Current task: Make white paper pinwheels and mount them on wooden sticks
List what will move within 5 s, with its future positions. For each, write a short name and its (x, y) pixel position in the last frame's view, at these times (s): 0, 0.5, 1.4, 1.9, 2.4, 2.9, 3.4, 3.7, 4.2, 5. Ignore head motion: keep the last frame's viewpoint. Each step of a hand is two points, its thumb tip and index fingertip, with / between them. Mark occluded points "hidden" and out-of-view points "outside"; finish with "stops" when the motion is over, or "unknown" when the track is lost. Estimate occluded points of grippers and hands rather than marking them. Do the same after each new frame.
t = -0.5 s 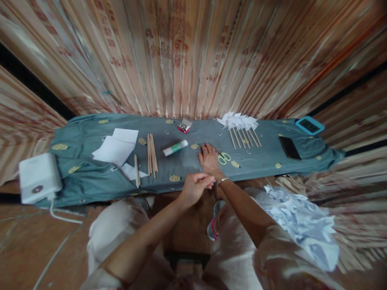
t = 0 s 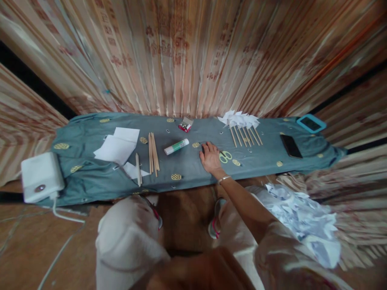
square sheet of white paper: (115, 150) (115, 150) (115, 150) (116, 149) (116, 149) (176, 137) (202, 154) (201, 163) (198, 162) (196, 162)
right hand: (201, 152)/(202, 145) (201, 152)/(202, 145) (200, 153)/(202, 146) (200, 153)/(202, 146) (200, 153)/(202, 146) (201, 152)/(202, 145) (214, 164)/(212, 150) (210, 171)/(204, 171) (204, 164)/(202, 162) (201, 158)/(200, 160)

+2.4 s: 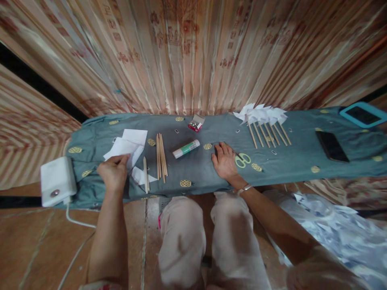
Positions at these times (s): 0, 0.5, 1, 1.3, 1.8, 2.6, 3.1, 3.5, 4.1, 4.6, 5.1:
square sheet of white paper: (123, 152) (184, 141) (214, 158) (213, 169) (210, 166) (207, 165) (207, 164) (207, 163) (209, 164) (208, 166) (207, 167)
left hand: (128, 156)/(128, 159) (173, 146)/(166, 146) (209, 158)/(201, 155) (208, 168)/(200, 160) (205, 173)/(206, 173) (202, 169)/(202, 162) (212, 182)/(213, 169) (213, 182)/(212, 170) (212, 184)/(212, 170) (196, 190)/(197, 176) (197, 188)/(197, 175)
right hand: (213, 154)/(215, 146) (213, 153)/(214, 146) (229, 170)/(227, 154) (225, 178)/(217, 177) (217, 168)/(215, 166) (214, 161)/(212, 163) (214, 160)/(213, 162) (214, 160)/(213, 162) (215, 166)/(215, 158) (229, 166)/(221, 161) (219, 168)/(220, 167)

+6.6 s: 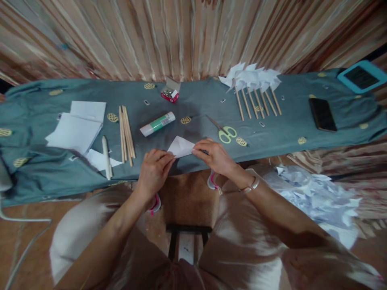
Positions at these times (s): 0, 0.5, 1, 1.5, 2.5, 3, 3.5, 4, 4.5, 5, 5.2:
square sheet of white paper: (181, 148) (179, 148) (180, 145) (179, 145) (181, 145) (181, 145) (179, 148) (178, 149) (182, 139) (188, 141) (187, 145)
left hand: (174, 159)/(175, 158) (170, 154)/(169, 143) (184, 169)/(190, 153) (184, 169)/(189, 151) (185, 168)/(188, 152) (183, 169)/(185, 153) (162, 179)/(164, 162) (161, 177)/(163, 161) (167, 133)/(170, 137) (185, 143)/(181, 149) (182, 140)/(178, 144)
right hand: (192, 151)/(191, 154) (189, 147)/(190, 150) (190, 146)/(190, 149) (190, 145)/(191, 149) (189, 146)/(191, 148) (192, 149)/(192, 147) (200, 147)/(197, 148) (194, 152)/(193, 148) (201, 142)/(198, 144) (206, 138)/(201, 138) (214, 134)/(211, 124)

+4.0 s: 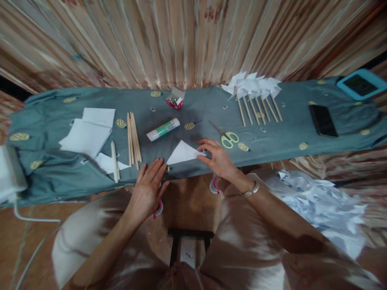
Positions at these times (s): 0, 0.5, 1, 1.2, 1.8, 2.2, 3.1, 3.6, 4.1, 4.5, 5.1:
square sheet of white paper: (183, 153) (187, 144) (192, 146) (192, 149) (182, 127) (172, 115) (178, 114) (179, 115) (179, 116) (180, 116) (182, 118)
green-handled scissors: (225, 136) (225, 136) (225, 136) (221, 137) (220, 137) (215, 140) (203, 152) stops
left hand: (166, 180)/(168, 165) (174, 139)/(175, 142) (190, 148)/(185, 153) (187, 145)/(183, 149) (177, 128)/(174, 131) (168, 117)/(166, 117) (173, 116)/(171, 120) (174, 118)/(173, 121) (175, 118)/(172, 122) (175, 119)/(173, 123) (179, 121)/(176, 125)
right hand: (198, 156)/(197, 153) (205, 147)/(202, 149) (209, 143)/(205, 143) (217, 140)/(215, 130) (224, 140)/(223, 136) (215, 141)/(211, 138) (200, 158)/(192, 152) (200, 158)/(191, 153) stops

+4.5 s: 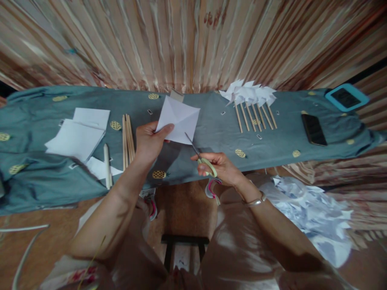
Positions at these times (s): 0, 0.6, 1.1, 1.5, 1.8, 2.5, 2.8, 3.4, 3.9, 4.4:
square sheet of white paper: (178, 121) (181, 124) (183, 125) (184, 126) (184, 126) (180, 123) (175, 122) (194, 153) (191, 133) (173, 123)
green-handled scissors: (201, 158) (202, 158) (202, 158) (202, 157) (202, 158) (202, 157) (217, 149) (217, 145) (213, 137) (203, 147)
left hand: (174, 124)/(171, 128) (178, 126)/(175, 130) (179, 128)/(176, 132) (179, 129)/(176, 133) (180, 129)/(177, 133) (177, 127)/(172, 130) (171, 126)/(169, 128) (191, 149)/(186, 150) (201, 146)/(195, 143) (182, 131)/(175, 126)
right hand: (197, 167)/(191, 161) (196, 168)/(191, 161) (197, 167)/(192, 160) (196, 168)/(192, 161) (197, 168)/(193, 161) (197, 167)/(194, 162) (209, 155)/(207, 151) (206, 154)/(209, 142) (199, 143)/(206, 135) (191, 154)/(194, 149)

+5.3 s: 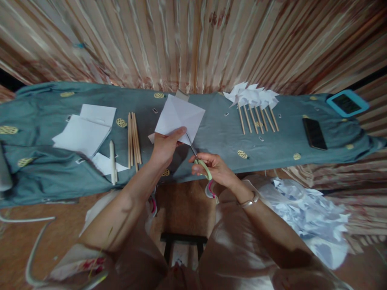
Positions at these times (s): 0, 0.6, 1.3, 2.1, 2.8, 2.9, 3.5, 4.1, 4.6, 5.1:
square sheet of white paper: (180, 119) (180, 120) (180, 120) (184, 122) (186, 123) (186, 123) (187, 124) (187, 125) (188, 125) (181, 119)
left hand: (187, 129)/(181, 125) (188, 129)/(181, 126) (187, 132)/(182, 128) (190, 134)/(185, 131) (192, 136)/(187, 133) (193, 136)/(186, 134) (194, 136)/(189, 134) (194, 137)/(189, 135) (195, 135)/(189, 133) (186, 125)/(180, 123)

